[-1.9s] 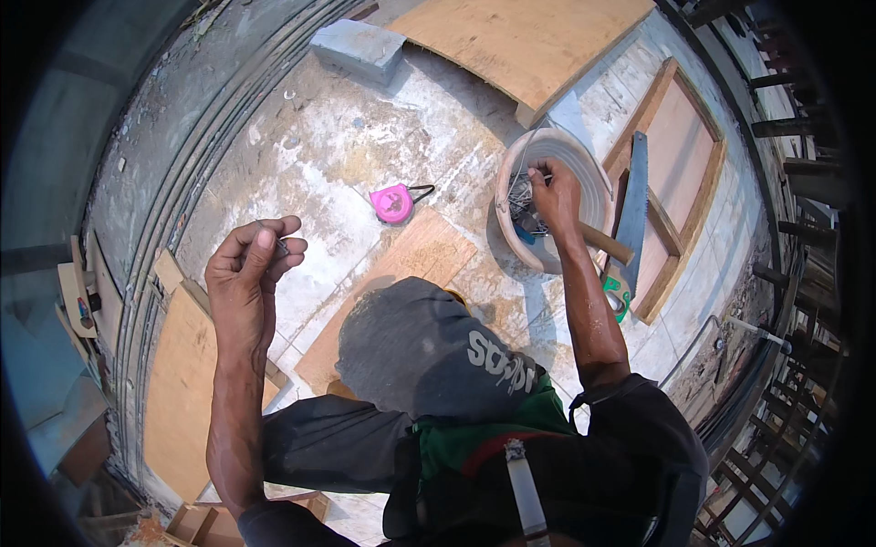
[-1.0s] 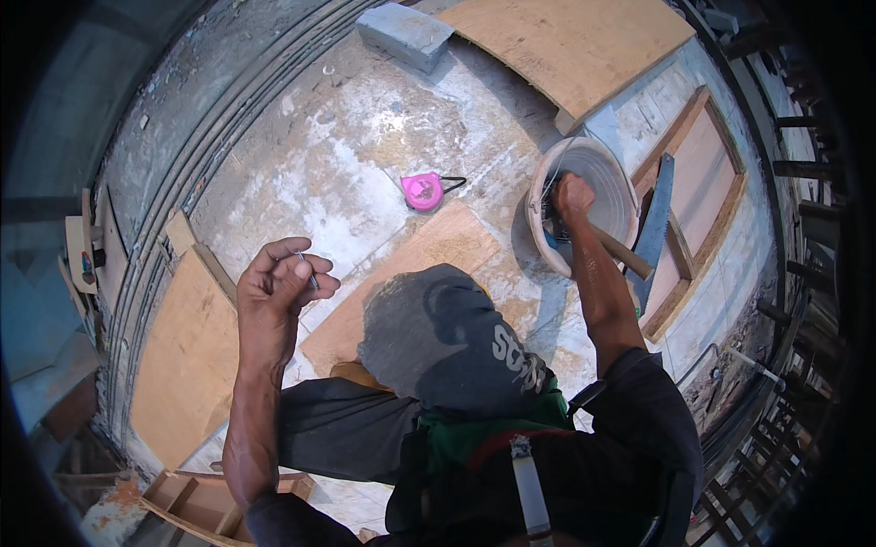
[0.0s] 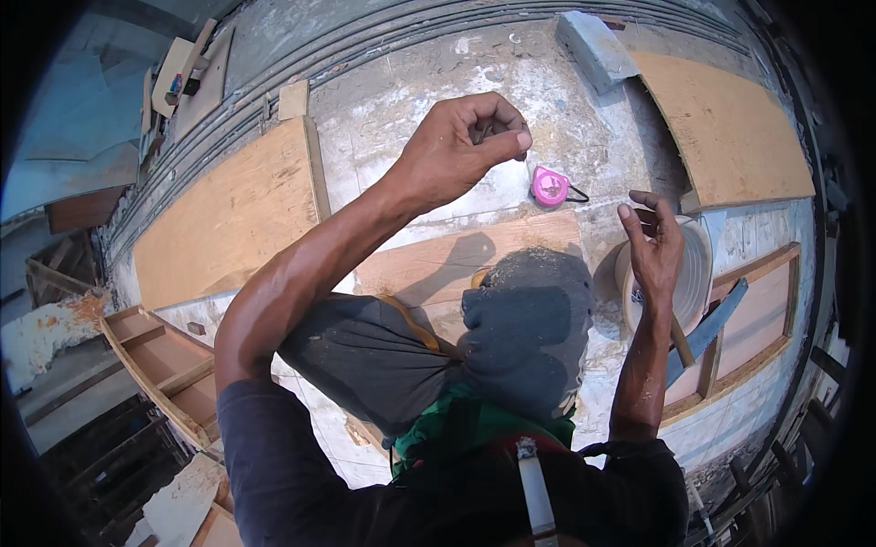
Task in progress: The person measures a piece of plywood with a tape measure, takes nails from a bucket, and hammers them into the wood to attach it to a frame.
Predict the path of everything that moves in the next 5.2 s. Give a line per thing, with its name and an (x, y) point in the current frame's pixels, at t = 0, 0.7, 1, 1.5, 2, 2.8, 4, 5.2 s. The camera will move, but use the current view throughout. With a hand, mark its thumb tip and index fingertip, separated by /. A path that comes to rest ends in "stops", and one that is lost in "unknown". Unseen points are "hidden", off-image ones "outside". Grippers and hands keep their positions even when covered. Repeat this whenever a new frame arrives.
ball-peen hammer with wooden handle: (676, 335) (736, 328) (758, 325) (318, 164) (331, 248) (306, 253) (295, 251) (315, 236)
small bunch of nails: (521, 144) (300, 244) (320, 240) (321, 242) (322, 236) (324, 237) hidden hidden
left hand: (523, 139)/(516, 139) (309, 238)/(308, 237) (326, 237)/(327, 235) (322, 237)/(321, 234) (326, 232)/(324, 231) (327, 234)/(322, 230) (302, 233)/(290, 228) (299, 231)/(289, 223)
right hand: (628, 219)/(635, 207) (698, 317)/(712, 326) (754, 346)/(758, 353) (374, 157)/(395, 132) (355, 249)/(363, 232) (339, 252)/(336, 233) (331, 262)/(326, 240) (346, 240)/(354, 229)

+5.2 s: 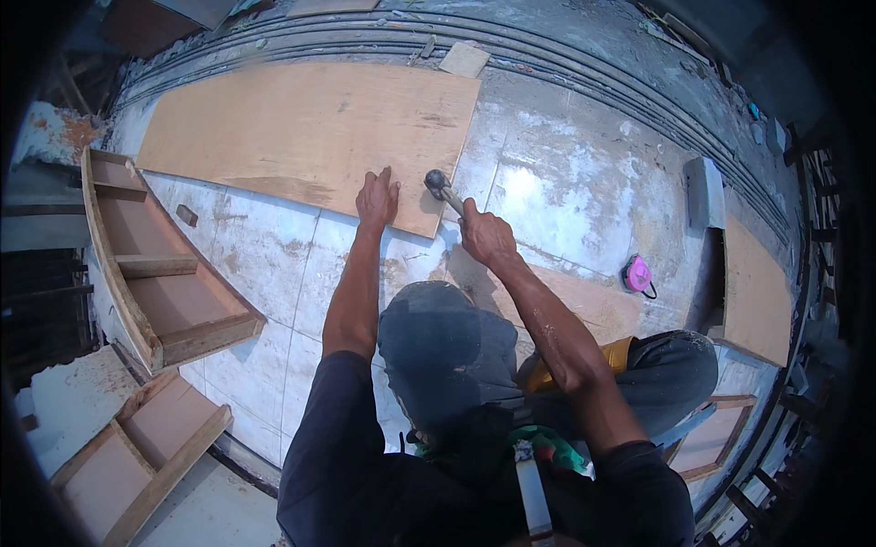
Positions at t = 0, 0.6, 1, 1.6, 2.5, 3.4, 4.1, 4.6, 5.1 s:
ball-peen hammer with wooden handle: (453, 200) (540, 253) (524, 249) (529, 244) (541, 240) (550, 226) (493, 94) (487, 101) (533, 163)
small bunch of nails: hidden (429, 226) (430, 207) (458, 182) hidden (456, 99) (461, 99) (462, 101) hidden
left hand: (400, 180)/(390, 166) (438, 213)/(443, 212) (431, 192)/(438, 192) (461, 164)/(464, 165) (443, 271)/(441, 268) (460, 98)/(460, 98) (464, 100)/(464, 97) (466, 102)/(466, 100) (430, 120)/(427, 107)
right hand: (467, 220)/(479, 215) (539, 240)/(534, 249) (525, 235)/(518, 243) (530, 232)/(521, 235) (541, 232)/(537, 239) (542, 225)/(537, 230) (493, 110)/(502, 107) (490, 117)/(499, 110) (522, 169)/(526, 175)

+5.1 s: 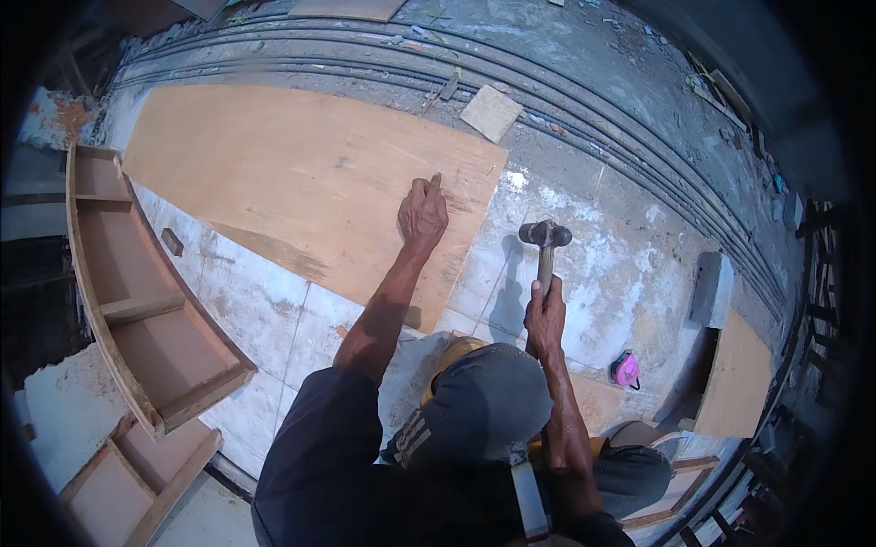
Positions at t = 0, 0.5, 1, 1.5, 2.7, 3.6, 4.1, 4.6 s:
ball-peen hammer with wooden handle: (545, 267) (515, 183) (508, 190) (511, 175) (549, 310) stops
small bunch of nails: hidden hidden hidden hidden (420, 239) (433, 255) (426, 242) (435, 243)
left hand: (436, 193)/(434, 176) (435, 204)/(429, 186) (439, 201)/(436, 183) (438, 203)/(433, 185) (426, 234)/(430, 216) (436, 255)/(438, 242) (435, 244)/(433, 240) (446, 243)/(445, 242)
right hand: (532, 275)/(535, 276) (512, 209)/(525, 197) (510, 211)/(522, 206) (507, 200)/(520, 203) (547, 313)/(539, 325) stops

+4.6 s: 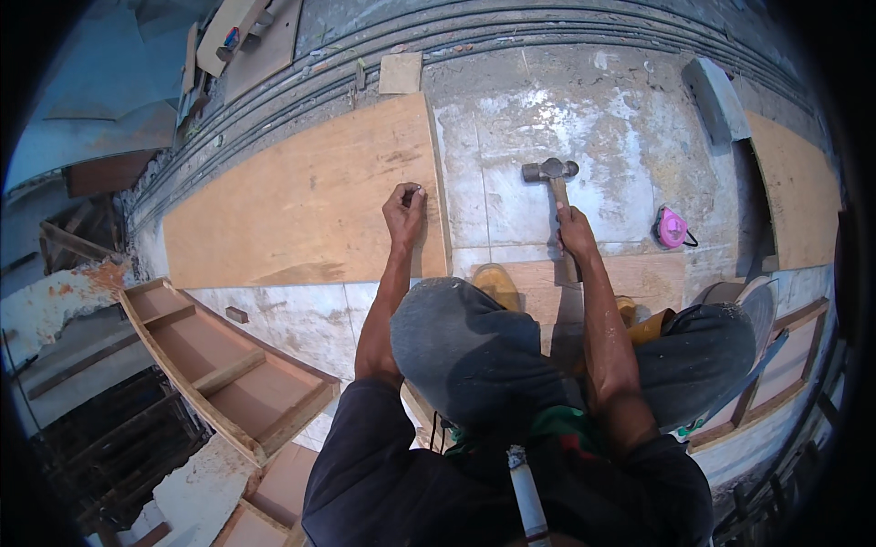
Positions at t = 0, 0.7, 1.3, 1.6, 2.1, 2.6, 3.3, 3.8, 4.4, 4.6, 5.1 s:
ball-peen hammer with wooden handle: (560, 202) (530, 183) (518, 190) (523, 191) (526, 188) (525, 188) (531, 188) (526, 189) (540, 197) (501, 188) (447, 194)
right hand: (559, 201)/(559, 220) (534, 219)/(546, 209) (518, 221)/(530, 209) (524, 223)/(537, 213) (526, 218)/(538, 212) (528, 217)/(539, 212) (530, 217)/(542, 212) (526, 218)/(538, 213) (536, 213)/(548, 224) (506, 209)/(519, 219) (462, 217)/(478, 211)

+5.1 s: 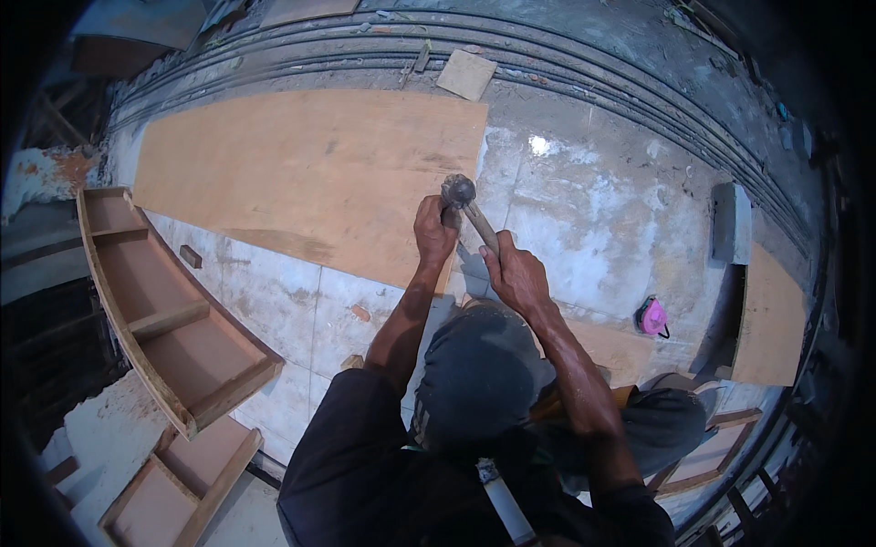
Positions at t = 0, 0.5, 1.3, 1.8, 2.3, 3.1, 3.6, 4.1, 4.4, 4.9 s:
ball-peen hammer with wooden handle: (479, 222) (468, 223) (503, 237) (511, 228) (475, 216) (478, 222) (486, 221) (501, 206) (570, 242) (587, 248)
left hand: (450, 212)/(451, 206) (446, 208)/(447, 201) (432, 202)/(428, 192) (427, 208)/(425, 184) (428, 214)/(424, 188) (431, 217)/(427, 191) (430, 219)/(429, 194) (437, 211)/(433, 187) (435, 264)/(432, 238) (445, 239)/(445, 218)
right hand: (487, 251)/(502, 249) (482, 256)/(498, 254) (497, 268)/(511, 260) (512, 262)/(524, 260) (490, 250)/(506, 247) (495, 254)/(507, 246) (496, 250)/(513, 247) (511, 232)/(528, 237) (559, 264)/(556, 271) (573, 265)/(592, 255)

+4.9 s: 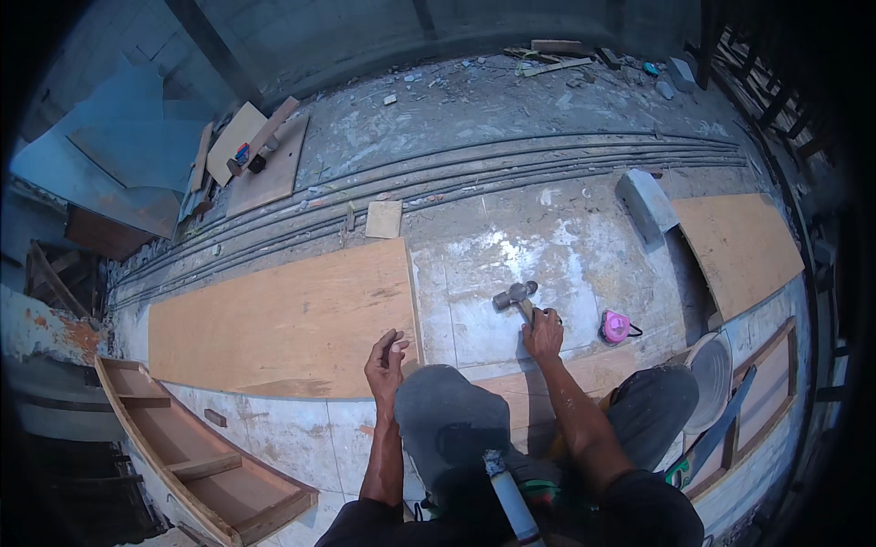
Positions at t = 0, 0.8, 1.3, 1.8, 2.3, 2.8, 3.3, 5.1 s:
ball-peen hammer with wooden handle: (527, 310) (531, 328) stops
hand saw with green handle: (719, 431) (719, 431) (719, 431) (719, 431) (719, 431) (656, 491) stops
wooden frame with plywood backing: (753, 403) (753, 403) (753, 403) (753, 403) (753, 403) (753, 403) (754, 419) (790, 331)
white cigarette: hidden (761, 498) (663, 255) (617, 189) (728, 285) (783, 454) hidden hidden
right hand: (524, 329)/(536, 313) (512, 341)/(529, 311) (533, 286)/(553, 269) (739, 407)/(750, 407) (650, 470)/(664, 474) (571, 520)/(581, 521) (670, 494)/(663, 507) unknown

